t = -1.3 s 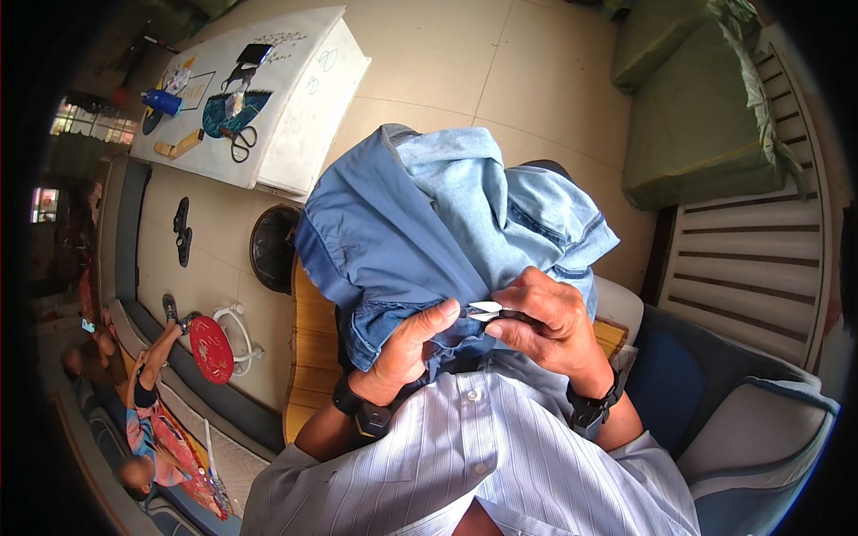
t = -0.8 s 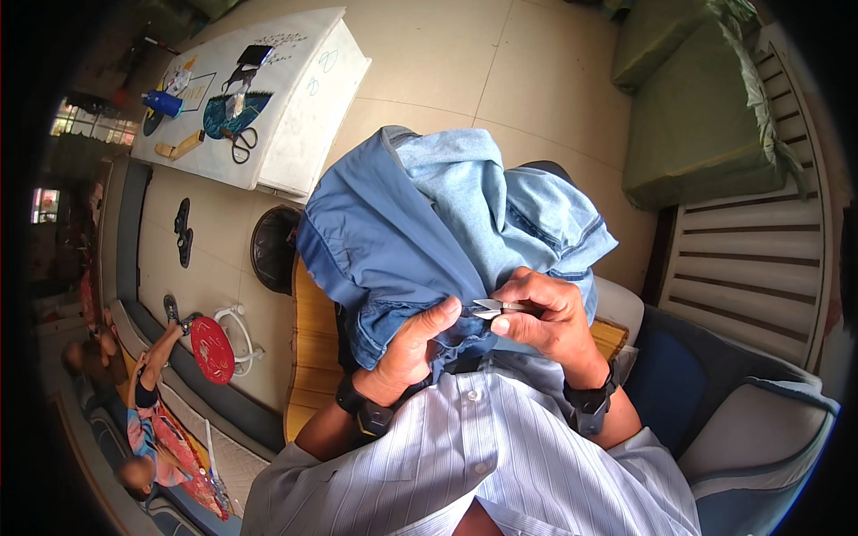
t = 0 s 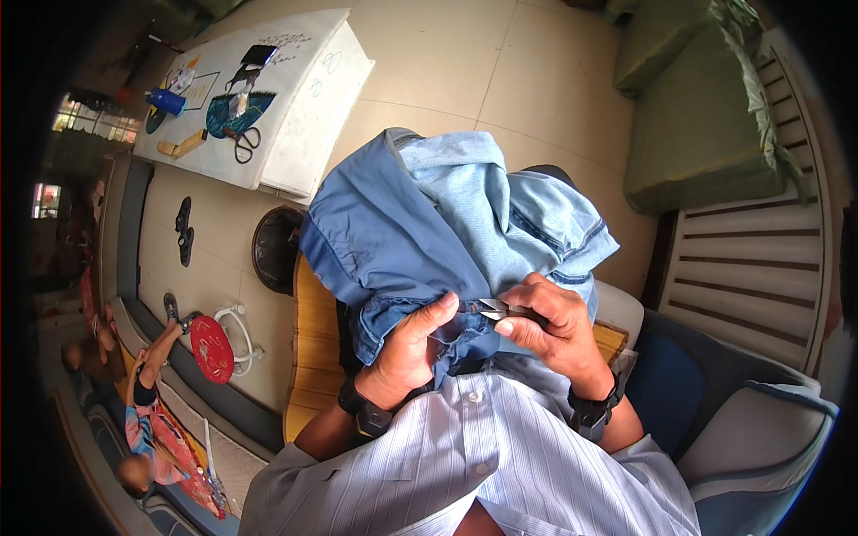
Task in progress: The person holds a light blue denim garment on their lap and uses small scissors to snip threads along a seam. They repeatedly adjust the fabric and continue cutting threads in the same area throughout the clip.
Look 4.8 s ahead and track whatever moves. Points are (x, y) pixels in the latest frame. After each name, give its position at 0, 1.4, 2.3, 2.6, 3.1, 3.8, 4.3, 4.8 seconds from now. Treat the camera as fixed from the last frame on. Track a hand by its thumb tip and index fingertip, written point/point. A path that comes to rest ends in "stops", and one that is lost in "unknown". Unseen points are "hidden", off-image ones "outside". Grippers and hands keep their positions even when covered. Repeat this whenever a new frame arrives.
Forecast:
small thread snips: (508, 311) (526, 294) (508, 315) stops
left hand: (442, 296)/(473, 304) (447, 293)/(474, 299) (457, 327)/(478, 320) (456, 329)/(478, 320) (453, 329)/(473, 324) (454, 323)/(475, 316) stops
right hand: (498, 331)/(506, 310) (512, 306)/(512, 292) (499, 332)/(511, 313) (498, 330)/(513, 312) (498, 329)/(513, 311) (497, 328)/(508, 315) stops

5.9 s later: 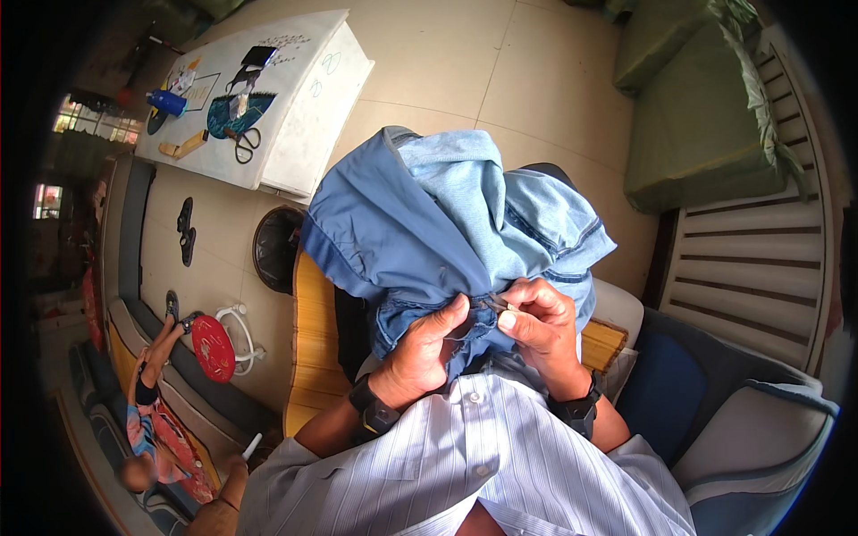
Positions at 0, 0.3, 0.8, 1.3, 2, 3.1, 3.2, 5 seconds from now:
small thread snips: (509, 307) (513, 305) (526, 304) (508, 312) (504, 310) (523, 296) (524, 294) (518, 307)
left hand: (457, 295)/(493, 303) (459, 296)/(492, 302) (453, 301)/(481, 304) (453, 304)/(481, 307) (451, 305)/(467, 304) (449, 305)/(464, 295) (448, 305)/(463, 295) (457, 327)/(472, 317)
right hand: (501, 319)/(507, 309) (512, 316)/(514, 301) (515, 317)/(521, 300) (498, 331)/(505, 310) (494, 328)/(501, 310) (517, 309)/(517, 296) (520, 307)/(518, 294) (487, 316)/(499, 289)

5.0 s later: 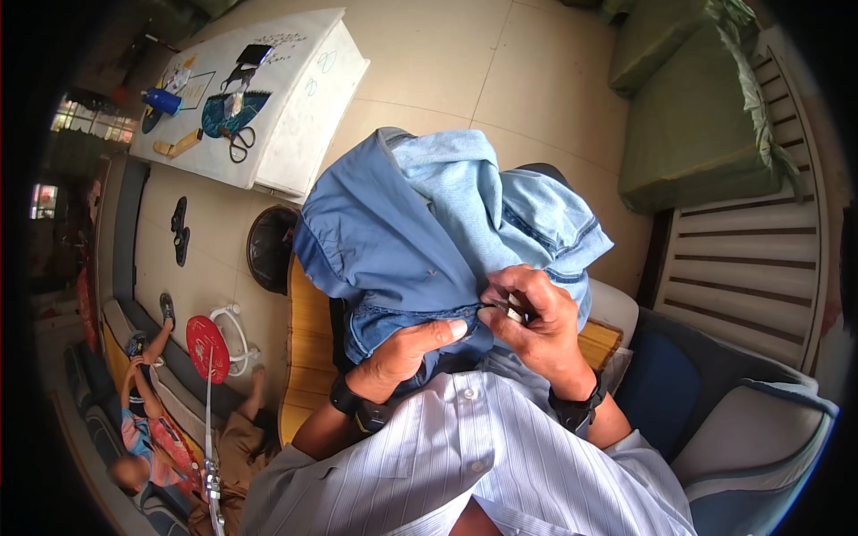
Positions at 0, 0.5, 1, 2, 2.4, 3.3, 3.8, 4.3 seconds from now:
left hand: (454, 327)/(468, 316) (456, 324)/(475, 316) (461, 315)/(476, 311) (462, 310)/(483, 309) (464, 309)/(483, 309) (461, 312)/(477, 309) (455, 303)/(471, 304) (457, 313)/(468, 312)
right hand: (484, 316)/(496, 289) (487, 318)/(490, 289) (491, 318)/(497, 291) (496, 332)/(497, 307) (495, 329)/(494, 308) (498, 319)/(495, 309) (499, 334)/(509, 310) (493, 325)/(504, 303)

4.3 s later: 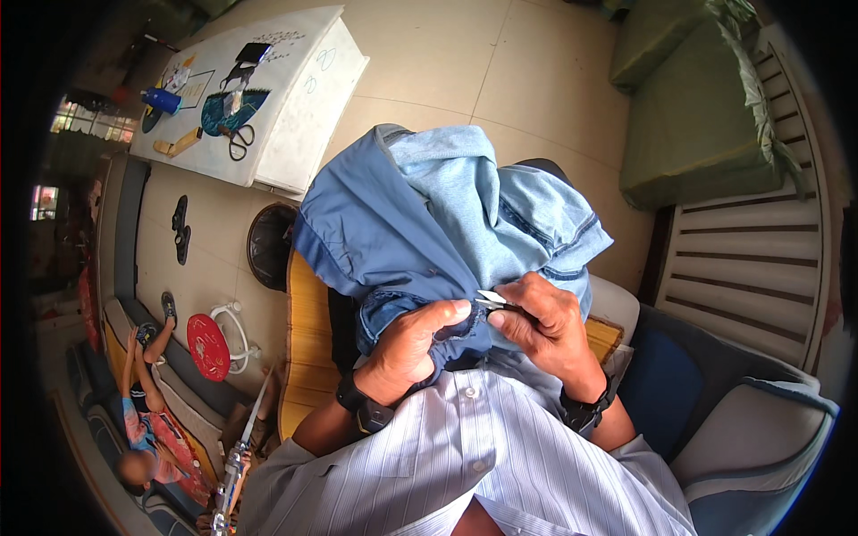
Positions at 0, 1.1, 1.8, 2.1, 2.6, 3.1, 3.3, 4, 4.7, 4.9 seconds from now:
small thread snips: (505, 304) (499, 310) (515, 303) (515, 294) (490, 314) (510, 296) (525, 294) (547, 288) (526, 320) (518, 321)
left hand: (456, 310)/(466, 310) (450, 308)/(462, 308) (438, 289)/(454, 281) (437, 325)/(446, 316) (425, 315)/(443, 298) (435, 315)/(451, 303) (447, 333)/(455, 319) (456, 351)/(462, 347) (460, 346)/(469, 342) (462, 348)/(470, 347)
right hand: (491, 322)/(503, 300) (494, 327)/(502, 309) (492, 327)/(503, 295) (494, 316)/(504, 291) (471, 332)/(479, 301) (489, 327)/(497, 284) (501, 323)/(512, 278) (525, 315)/(535, 279) (500, 331)/(509, 307) (484, 341)/(500, 308)

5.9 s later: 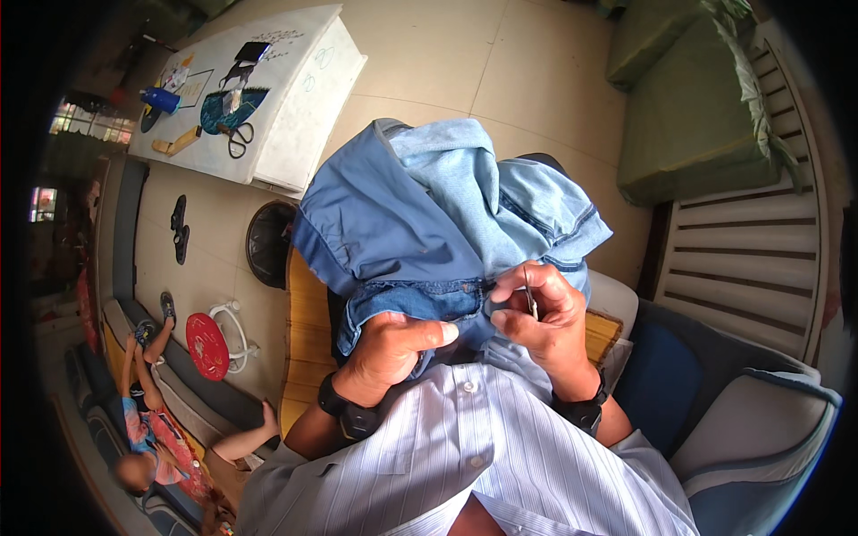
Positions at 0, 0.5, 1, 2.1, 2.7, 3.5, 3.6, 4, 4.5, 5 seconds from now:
small thread snips: (531, 300) (498, 269) (498, 255) (505, 276) (461, 309) (444, 309) (443, 309) (439, 307) stops
left hand: (440, 332)/(440, 335) (433, 334)/(438, 321) (444, 307)/(441, 290) (433, 289)/(434, 277) (420, 292)/(426, 293) stops
right hand: (493, 320)/(504, 282) (468, 301)/(470, 272) (468, 289)/(469, 264) (516, 280)/(493, 267) (473, 308)/(453, 316) (456, 306)/(441, 322) (454, 305)/(440, 323) (450, 301)/(438, 320) (446, 300)/(437, 315) (446, 303)/(444, 315)

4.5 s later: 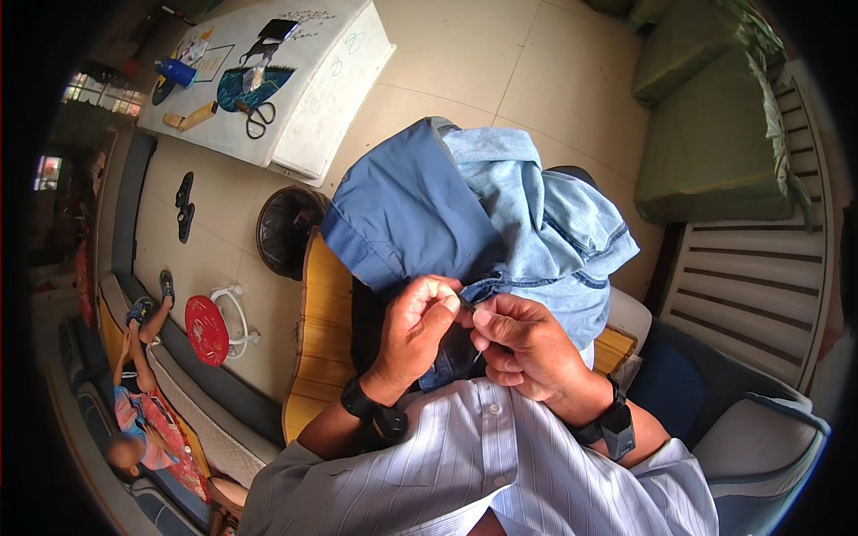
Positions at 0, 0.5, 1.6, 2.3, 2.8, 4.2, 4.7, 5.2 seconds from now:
small thread snips: (473, 311) (472, 311) (493, 313) (478, 312) (474, 310) (532, 312) (519, 315) (502, 314)
left hand: (451, 299)/(454, 300) (450, 300)/(454, 298) (460, 301)/(461, 297) (448, 305)/(446, 296) (447, 304)/(444, 298) (470, 286)/(468, 284) (480, 297)/(482, 274) (469, 286)/(466, 284)
right hand: (484, 309)/(472, 324) (483, 312)/(480, 324) (507, 315)/(493, 324) (492, 314)/(478, 325) (487, 312)/(474, 323) (538, 318)/(528, 310) (525, 321)/(514, 315) (512, 316)/(498, 320)

